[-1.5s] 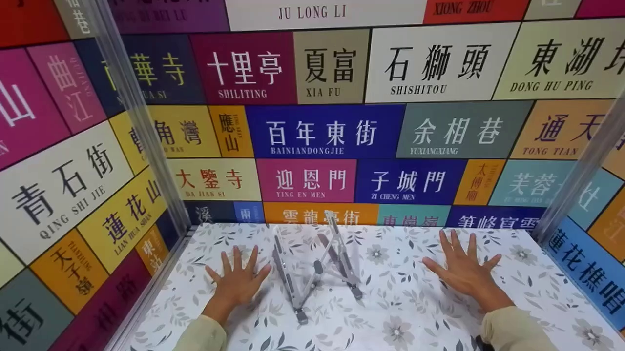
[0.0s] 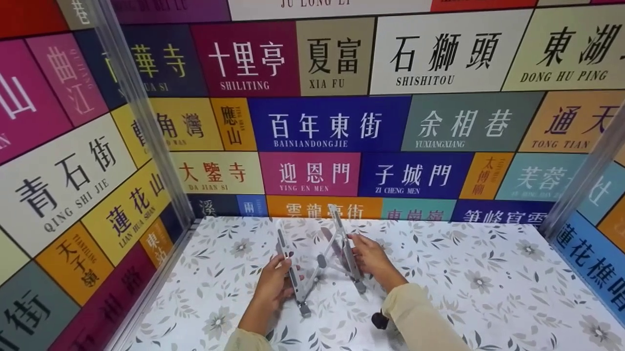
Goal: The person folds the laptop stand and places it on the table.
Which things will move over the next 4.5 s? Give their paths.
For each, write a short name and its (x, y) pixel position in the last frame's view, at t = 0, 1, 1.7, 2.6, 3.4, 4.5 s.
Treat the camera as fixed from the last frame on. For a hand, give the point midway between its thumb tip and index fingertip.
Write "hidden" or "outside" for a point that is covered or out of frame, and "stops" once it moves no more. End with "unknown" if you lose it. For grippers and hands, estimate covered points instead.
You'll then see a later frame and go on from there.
silver folding laptop stand: (320, 262) (335, 264) (361, 271) stops
left hand: (297, 252) (311, 250) (337, 254) (339, 254) stops
right hand: (356, 230) (368, 245) (395, 257) stops

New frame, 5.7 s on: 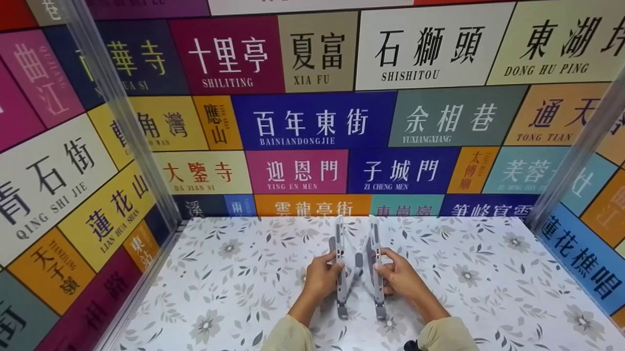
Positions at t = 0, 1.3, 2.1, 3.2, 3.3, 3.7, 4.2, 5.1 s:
left hand: (347, 252) (352, 252) (354, 252) (356, 251) (356, 251) (357, 250) (357, 250) (354, 264)
right hand: (379, 256) (373, 254) (369, 253) (365, 254) stops

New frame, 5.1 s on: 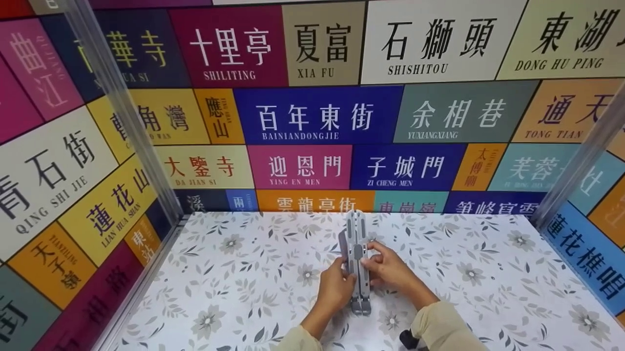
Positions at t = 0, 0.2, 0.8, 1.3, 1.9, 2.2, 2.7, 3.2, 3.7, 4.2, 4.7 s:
left hand: (357, 262) (359, 270) (362, 264) (361, 265) (362, 264) (362, 265) (359, 266) (354, 267) (352, 269) (350, 268) (344, 268)
right hand: (367, 251) (367, 244) (363, 199) (358, 200) (357, 204) (357, 204) (359, 207) (362, 209) (367, 211) (374, 213) (378, 215)

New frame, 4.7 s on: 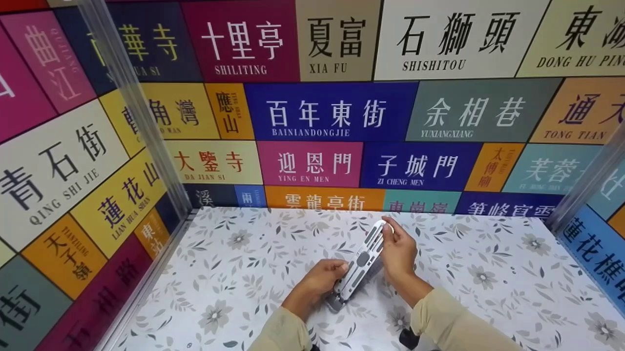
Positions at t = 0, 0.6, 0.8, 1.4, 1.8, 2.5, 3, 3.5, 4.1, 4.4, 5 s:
silver folding laptop stand: (360, 264) (362, 265) (362, 264) (363, 264) (363, 264) (363, 264) (363, 267) (365, 270) (364, 274) stops
left hand: (353, 268) (354, 267) (354, 265) (344, 280) (341, 293) (338, 296) (334, 283) (332, 269) (331, 255) (332, 259) (361, 263)
right hand: (389, 215) (392, 218) (391, 217) (394, 226) (384, 256) (385, 263) (393, 269) (402, 286) (406, 306) (405, 299) (413, 295)

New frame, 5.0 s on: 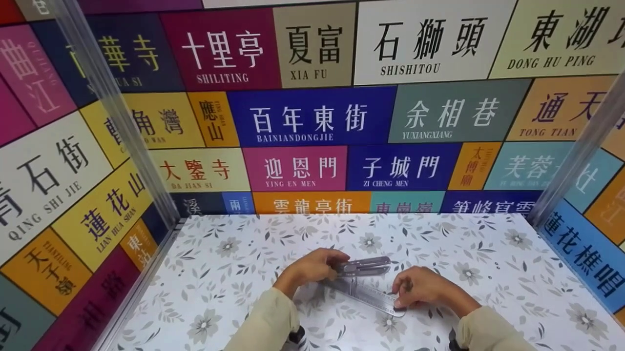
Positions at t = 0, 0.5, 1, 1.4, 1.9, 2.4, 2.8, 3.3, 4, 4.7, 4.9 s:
silver folding laptop stand: (355, 277) (356, 278) (358, 282) (363, 287) (365, 291) (362, 293) stops
left hand: (349, 265) (351, 269) (352, 266) (358, 265) (361, 266) (360, 268) (360, 268) (361, 268) (363, 267) (330, 248) (328, 256)
right hand: (401, 294) (400, 300) (399, 314) (395, 327) (389, 336) (382, 336) (378, 337) (375, 338) (374, 339) (378, 283) (382, 269)

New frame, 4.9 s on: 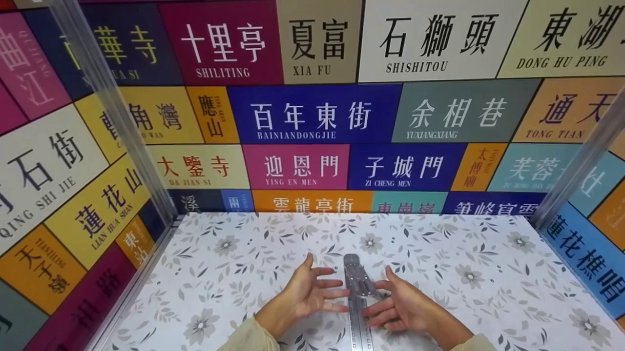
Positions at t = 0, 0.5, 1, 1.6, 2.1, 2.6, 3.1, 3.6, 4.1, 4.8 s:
left hand: (328, 257) (336, 269) (336, 267) (335, 255) (337, 254) (340, 256) (356, 267) (368, 329) (367, 326) (367, 321)
right hand: (384, 271) (383, 269) (377, 270) (374, 264) (363, 274) (365, 278) (365, 287) (364, 315) (366, 326) (366, 320)

